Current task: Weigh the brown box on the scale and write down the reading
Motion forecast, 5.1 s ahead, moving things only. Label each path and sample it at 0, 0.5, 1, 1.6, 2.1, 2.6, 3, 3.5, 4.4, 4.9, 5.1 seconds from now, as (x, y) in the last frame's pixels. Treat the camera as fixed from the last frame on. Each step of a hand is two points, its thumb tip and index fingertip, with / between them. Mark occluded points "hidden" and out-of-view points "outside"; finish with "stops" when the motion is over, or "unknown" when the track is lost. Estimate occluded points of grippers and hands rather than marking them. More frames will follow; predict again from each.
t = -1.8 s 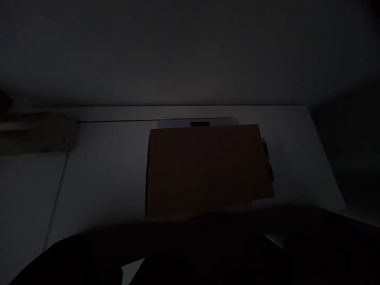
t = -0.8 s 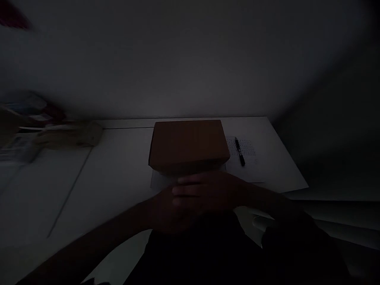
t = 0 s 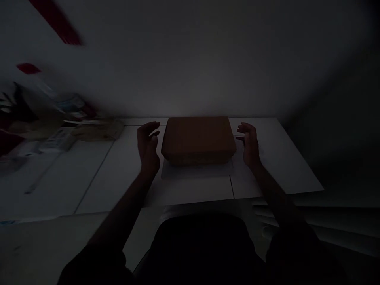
brown cardboard box: (198, 141) (199, 140) (201, 141) (200, 139) (199, 139) (201, 139) (185, 131) (129, 136) (100, 163) (109, 162) (107, 163)
left hand: (158, 137)/(156, 125) (166, 135)/(170, 125) (170, 139)/(173, 123) (171, 139)/(174, 125) (170, 138)/(174, 126) (169, 139)/(172, 123) (146, 137)/(148, 119) (64, 155)/(66, 135) (31, 193)/(36, 169) (45, 189)/(51, 167) (44, 190)/(52, 169)
right hand: (247, 133)/(242, 125) (237, 132)/(225, 127) (233, 132)/(224, 129) (237, 133)/(223, 130) (236, 134)/(224, 130) (237, 132)/(223, 131) (225, 124)/(211, 125) (170, 121)/(165, 123) (125, 143)/(123, 140) stops

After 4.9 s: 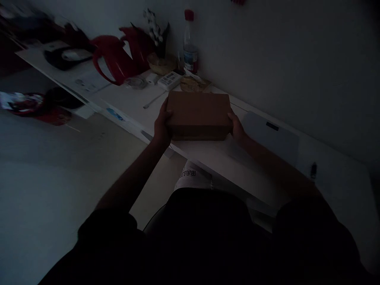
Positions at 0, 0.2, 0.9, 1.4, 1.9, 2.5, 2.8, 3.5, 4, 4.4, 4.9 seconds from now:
brown cardboard box: (199, 116) (198, 116) (241, 125) stops
black pen: (313, 174) (313, 174) (313, 174) (313, 174) (312, 178) (336, 183) (337, 187) (331, 185) stops
left hand: (171, 112)/(175, 99) (171, 113)/(175, 101) (227, 114)/(232, 108) (313, 193)/(323, 201) (293, 220)/(310, 220) (294, 217)/(308, 213) (292, 216)/(307, 211) (292, 217)/(305, 210) stops
right hand: (228, 110)/(220, 104) (228, 110)/(219, 104) (307, 106)/(276, 113) (332, 150)/(319, 154) (315, 178)/(306, 171) (326, 168)/(321, 171) (310, 169)/(308, 175) (306, 169)/(305, 177) (306, 169)/(307, 178) stops

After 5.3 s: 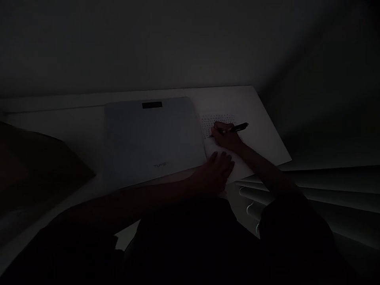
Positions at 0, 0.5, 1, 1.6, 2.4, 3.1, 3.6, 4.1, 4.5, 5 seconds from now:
brown cardboard box: (34, 174) (34, 174) (34, 174) (34, 174) (34, 174) (34, 174) outside outside outside hidden
left hand: (226, 179)/(233, 163) (227, 181)/(233, 164) (227, 179)/(231, 165) (229, 179)/(235, 165) (172, 200)/(175, 188) unknown
right hand: (211, 128)/(218, 135) (212, 127)/(219, 135) (230, 118)/(223, 114) (229, 122)/(219, 117) (202, 117)/(193, 113) (19, 142)/(54, 116) outside outside/(4, 149) outside/(8, 143) outside/(1, 102)

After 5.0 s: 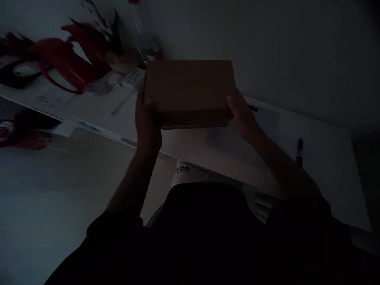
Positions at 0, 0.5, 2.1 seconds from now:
brown cardboard box: (191, 93) (240, 103) (254, 120)
left hand: (154, 100)/(154, 83) (211, 102)/(214, 90) unknown
right hand: (228, 94)/(223, 82) (287, 116)/(275, 100) (299, 136)/(291, 119)

